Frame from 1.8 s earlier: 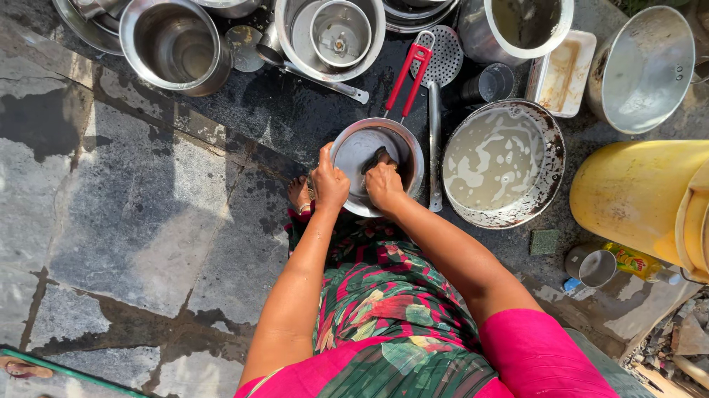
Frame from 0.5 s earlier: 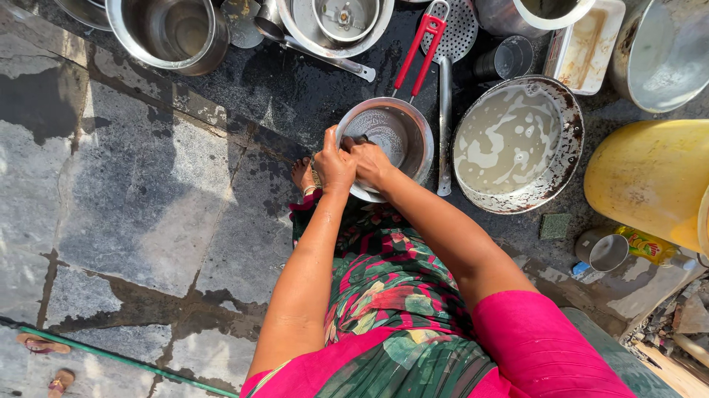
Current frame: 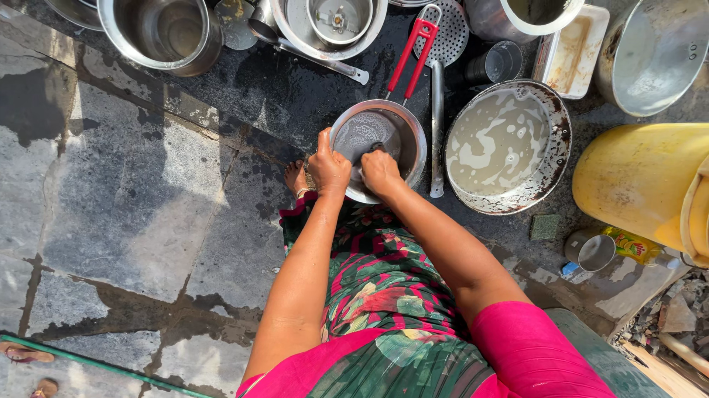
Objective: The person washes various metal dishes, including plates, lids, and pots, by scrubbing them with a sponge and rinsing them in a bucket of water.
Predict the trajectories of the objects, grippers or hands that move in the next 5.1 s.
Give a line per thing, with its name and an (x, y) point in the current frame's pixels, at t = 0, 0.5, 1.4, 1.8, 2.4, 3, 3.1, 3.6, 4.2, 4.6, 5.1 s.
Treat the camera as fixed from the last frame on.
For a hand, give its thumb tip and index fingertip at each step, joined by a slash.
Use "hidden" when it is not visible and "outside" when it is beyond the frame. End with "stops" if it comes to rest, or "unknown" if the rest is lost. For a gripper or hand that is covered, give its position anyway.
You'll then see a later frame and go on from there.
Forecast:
grey scrubbing pad: (376, 149) (388, 141) (377, 117) (375, 122) (385, 144) (357, 145) (367, 155) (352, 138) (379, 126) (373, 121) (363, 181)
right hand: (369, 165)/(370, 164) (370, 155)/(378, 154) (369, 138)/(368, 135) (357, 151)/(361, 140) (369, 173)/(378, 159) (363, 169)/(350, 165) (369, 172)/(363, 174) (356, 159)/(348, 153) (377, 151)/(373, 148) (360, 147)/(358, 135) (364, 175)/(361, 171)

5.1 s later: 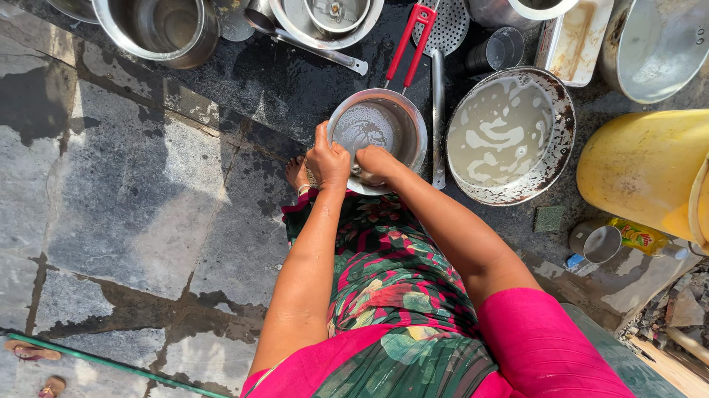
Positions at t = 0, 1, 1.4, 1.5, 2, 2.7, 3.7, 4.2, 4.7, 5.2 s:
grey scrubbing pad: (364, 172) (342, 134) (341, 133) (345, 127) (332, 144) (408, 123) (411, 123) (382, 119) (393, 136) (393, 139)
left hand: (332, 143)/(327, 122) (331, 128)/(330, 121) (325, 127)/(332, 120) (323, 128)/(331, 121) (310, 119)/(336, 110) (326, 143)/(331, 114) (330, 144)/(334, 117) stops
right hand: (366, 167)/(363, 163) (346, 137)/(349, 124) (343, 132)/(348, 119) (345, 122)/(351, 112) (334, 148)/(338, 132) (407, 159)/(401, 147) (403, 146)/(401, 126) (386, 151)/(385, 140) (392, 172)/(388, 159) (391, 173)/(395, 170)

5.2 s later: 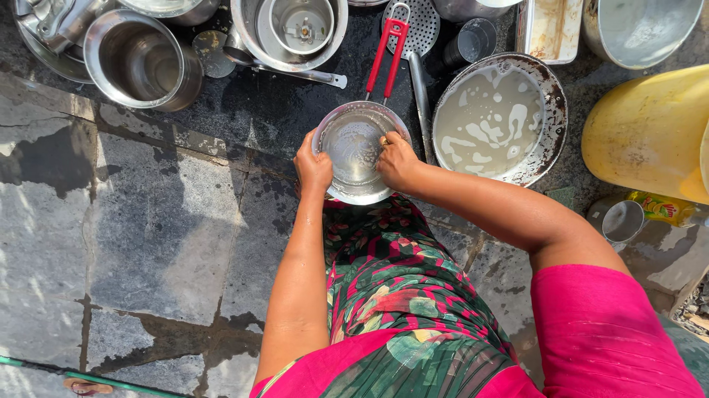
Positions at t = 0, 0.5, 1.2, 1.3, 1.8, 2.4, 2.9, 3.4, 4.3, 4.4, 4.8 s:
grey scrubbing pad: (384, 140) (358, 123) (333, 139) (338, 173) (340, 124) (341, 142) (351, 149) (369, 148) (376, 123) (372, 118) (388, 133)
left hand: (322, 151)/(320, 126) (324, 135)/(326, 126) (324, 132)/(323, 124) (323, 131)/(321, 123) (322, 132)/(320, 124) (323, 138)/(316, 122) (321, 140)/(316, 123) (321, 141)/(314, 122) (319, 146)/(314, 124) stops
right hand: (386, 175)/(391, 171) (352, 116)/(355, 113) (330, 144)/(329, 132) (337, 167)/(333, 155) (326, 136)/(321, 129) (342, 160)/(336, 154) (348, 162)/(348, 157) (363, 158)/(363, 157) (378, 151)/(384, 152) (387, 147)/(391, 140) (387, 167)/(387, 159)

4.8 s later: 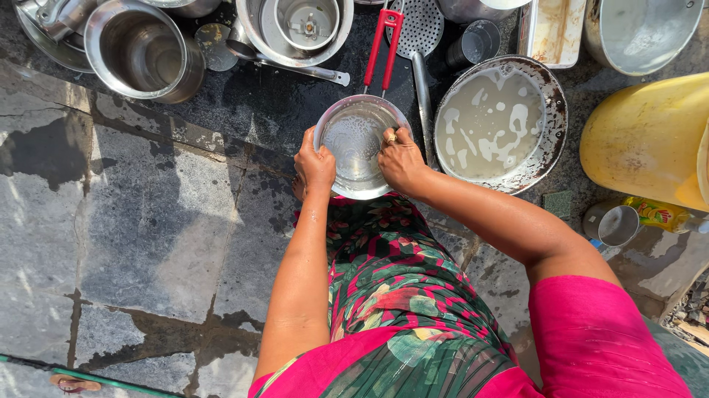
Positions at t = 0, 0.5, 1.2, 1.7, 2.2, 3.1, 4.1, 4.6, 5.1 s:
steel saucepan with red handle: (362, 146) (367, 145) (363, 143) (365, 142) (362, 141) (366, 144) (370, 147) (376, 133) (376, 133)
grey scrubbing pad: (390, 136) (359, 114) (374, 151) (344, 145) (369, 125) (340, 139) (359, 184) (452, 183) (528, 250)
steel mixer grinder jar: (307, 19) (307, 19) (307, 19) (307, 19) (307, 19) (307, 19) (307, 19) (307, 19) outside
left hand: (322, 148)/(318, 125) (324, 147)/(319, 124) (321, 142)/(316, 123) (323, 141)/(317, 122) (322, 142)/(315, 122) (324, 128)/(318, 122) (321, 131)/(317, 126) (299, 97)/(288, 82) (285, 28)/(290, 30)
right hand: (388, 170)/(388, 162) (362, 143)/(365, 140) (371, 178)/(369, 171) (347, 166)/(339, 156) (364, 143)/(365, 142) (342, 157)/(340, 145) (367, 201)/(356, 185) (450, 197)/(458, 177) (520, 253)/(541, 252)

